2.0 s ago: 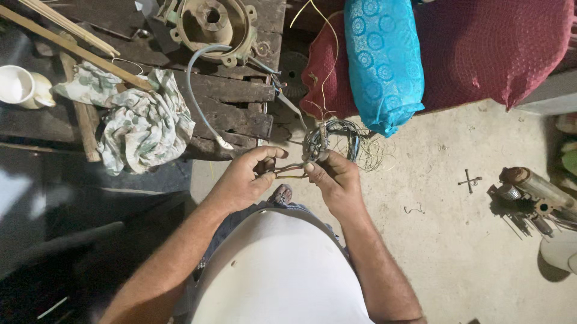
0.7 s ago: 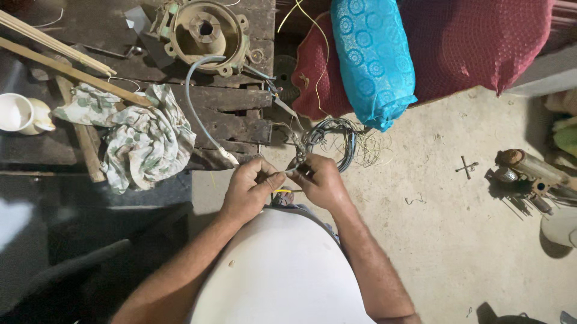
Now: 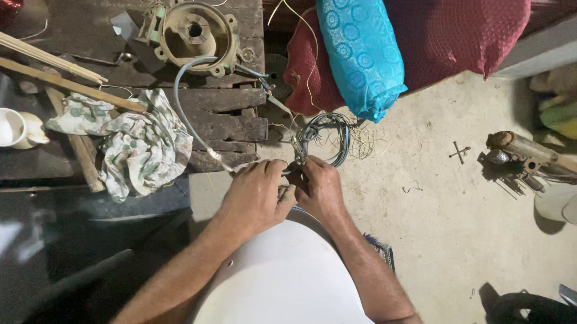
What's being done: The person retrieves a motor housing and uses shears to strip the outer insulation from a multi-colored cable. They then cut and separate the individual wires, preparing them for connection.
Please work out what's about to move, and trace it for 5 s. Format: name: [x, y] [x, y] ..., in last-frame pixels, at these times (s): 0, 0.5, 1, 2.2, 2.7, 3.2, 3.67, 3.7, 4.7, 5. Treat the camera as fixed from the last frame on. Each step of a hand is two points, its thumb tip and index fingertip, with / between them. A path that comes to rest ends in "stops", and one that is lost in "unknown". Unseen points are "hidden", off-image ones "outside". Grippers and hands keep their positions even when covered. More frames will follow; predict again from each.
grey cable with red, yellow and blue wires: [215, 156] [224, 156] [219, 158] [200, 157] [209, 156] [206, 160] [212, 156] [217, 157] [224, 154] [225, 154]
left hand: [290, 189]/[281, 169] [309, 199]/[286, 178] [296, 194]/[275, 182] [235, 182]/[241, 184] [257, 209]/[245, 178] [266, 212]/[239, 163] [281, 206]/[251, 151] [281, 201]/[253, 149] [252, 190]/[254, 184] [243, 193]/[253, 197]
right hand: [296, 177]/[300, 172] [298, 175]/[301, 168] [290, 176]/[291, 165] [255, 203]/[257, 195] [263, 203]/[266, 196] [265, 186]/[270, 179] [279, 167]/[281, 162] [281, 165]/[282, 159] [295, 157]/[294, 165] [296, 151]/[291, 160]

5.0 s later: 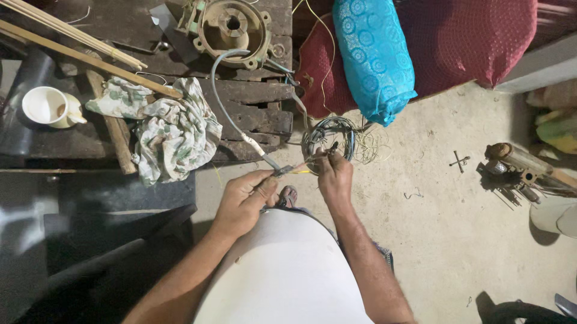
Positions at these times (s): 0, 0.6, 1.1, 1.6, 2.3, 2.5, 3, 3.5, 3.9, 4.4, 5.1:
grey cable with red, yellow and blue wires: [254, 144] [245, 149] [241, 143] [266, 133] [317, 114] [315, 110] [289, 89] [277, 78] [262, 88] [257, 135] [233, 130]
left hand: [275, 181]/[281, 186] [225, 174]/[241, 171] [246, 172]/[264, 177] [338, 217]/[336, 204] [359, 196]/[354, 188] [346, 196]/[345, 188] [283, 205]/[282, 198] [262, 209]/[262, 202] [166, 174]/[185, 172] [144, 138]/[169, 143] [234, 149]/[234, 147]
right hand: [320, 145]/[313, 154] [321, 177]/[323, 175] [324, 175]/[308, 173] [377, 100]/[354, 110] [409, 41]/[380, 56] [411, 30]/[379, 45] outside outside outside [416, 129]/[397, 126] [351, 198]/[335, 189]

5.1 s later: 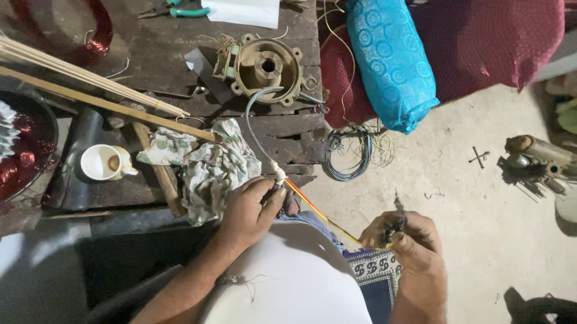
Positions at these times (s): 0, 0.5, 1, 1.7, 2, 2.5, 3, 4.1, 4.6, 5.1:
grey cable with red, yellow and blue wires: [279, 173] [272, 178] [255, 183] [255, 186] [270, 185] [285, 188] [280, 200] [309, 180] [312, 181] [308, 179]
large metal shears: outside outside outside outside outside [334, 59] [349, 179] [336, 202] stops
left hand: [282, 192]/[280, 188] [274, 194]/[280, 195] [251, 197]/[260, 188] [248, 196]/[254, 187] [267, 197]/[272, 185] [279, 201]/[292, 194] [272, 212]/[286, 203] [306, 202]/[312, 195] [312, 203]/[315, 195] [312, 200]/[316, 193]
right hand: [403, 236]/[384, 224] [352, 190]/[351, 182] [337, 67]/[341, 59] outside outside [339, 91]/[342, 89] [342, 213]/[345, 212] [335, 237]/[354, 201] [337, 244]/[352, 210] [337, 238]/[353, 215]

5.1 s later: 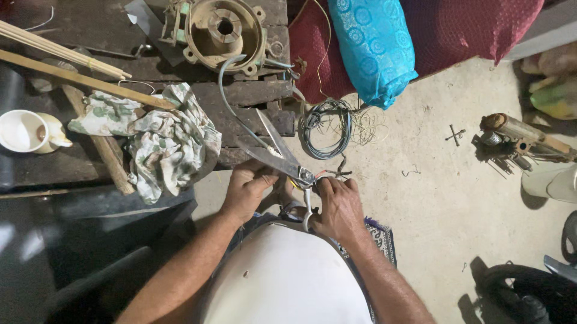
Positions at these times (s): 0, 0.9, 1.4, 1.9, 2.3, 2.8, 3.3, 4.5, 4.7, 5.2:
grey cable with red, yellow and blue wires: [273, 152] [274, 156] [272, 155] [270, 154] [266, 160] [258, 159] [262, 159] [241, 157] [241, 155] [247, 152]
large metal shears: [301, 175] [303, 175] [301, 175] [300, 174] [300, 171] [311, 162] [292, 174] [302, 149] [274, 148] [247, 121]
left hand: [278, 175]/[283, 168] [275, 177]/[277, 168] [274, 176]/[276, 170] [270, 176]/[275, 169] [265, 174]/[271, 167] [258, 173]/[266, 169] [261, 176]/[262, 175] [242, 172]/[250, 167] [237, 171]/[249, 166] [247, 166]/[251, 157]
right hand: [305, 214]/[322, 191] [302, 216]/[323, 178] [309, 217]/[320, 184] [310, 211]/[320, 187] [305, 202]/[320, 196] [304, 199]/[325, 188] [298, 211]/[318, 181] [308, 179]/[326, 174] [295, 167]/[306, 158] [269, 187]/[264, 172]

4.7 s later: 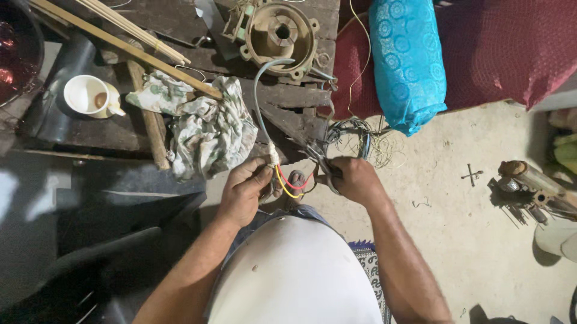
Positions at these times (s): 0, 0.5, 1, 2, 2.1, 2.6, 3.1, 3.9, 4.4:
grey cable with red, yellow and blue wires: [273, 154] [280, 152] [270, 133] [267, 97] [270, 95] [269, 87] [286, 85] [279, 111] [307, 123]
large metal shears: [312, 151] [309, 112] stops
left hand: [267, 169]/[278, 166] [277, 166]/[282, 158] [276, 166]/[269, 138] [228, 109]/[237, 98] [234, 107]/[239, 96] [236, 100]/[245, 98] [291, 131]/[299, 119] [301, 180]/[316, 167] [322, 209]/[328, 198]
right hand: [319, 176]/[331, 168] [296, 189]/[293, 174] [297, 159]/[300, 146] [302, 134]/[304, 112] [303, 127]/[304, 111] [321, 122]/[308, 100] [341, 62]/[320, 68] [425, 77]/[385, 71] [427, 10]/[407, 41]

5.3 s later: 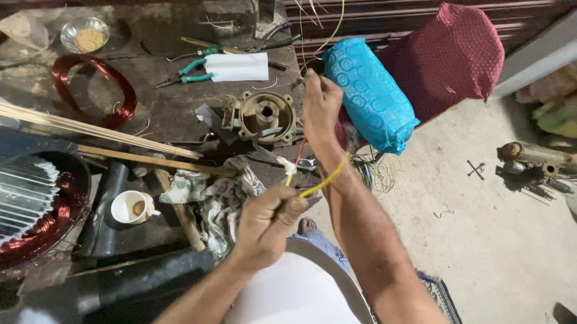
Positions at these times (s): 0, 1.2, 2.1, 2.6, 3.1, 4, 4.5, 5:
grey cable with red, yellow and blue wires: [288, 167] [240, 140] [267, 126] [260, 157] [293, 187] [306, 151] [256, 145] [259, 128]
left hand: [301, 200]/[302, 202] [186, 69]/[192, 62] [261, 127]/[273, 102] [289, 220]/[304, 204] [333, 270]/[339, 251] [337, 228]/[337, 220] [147, 174]/[177, 179] [209, 148]/[218, 144]
right hand: [311, 61]/[310, 88] [262, 228]/[261, 218] [286, 215]/[291, 208] [301, 139]/[307, 149] [322, 84]/[310, 98] [317, 48]/[310, 70] [332, 80]/[321, 84] [258, 175]/[261, 149]

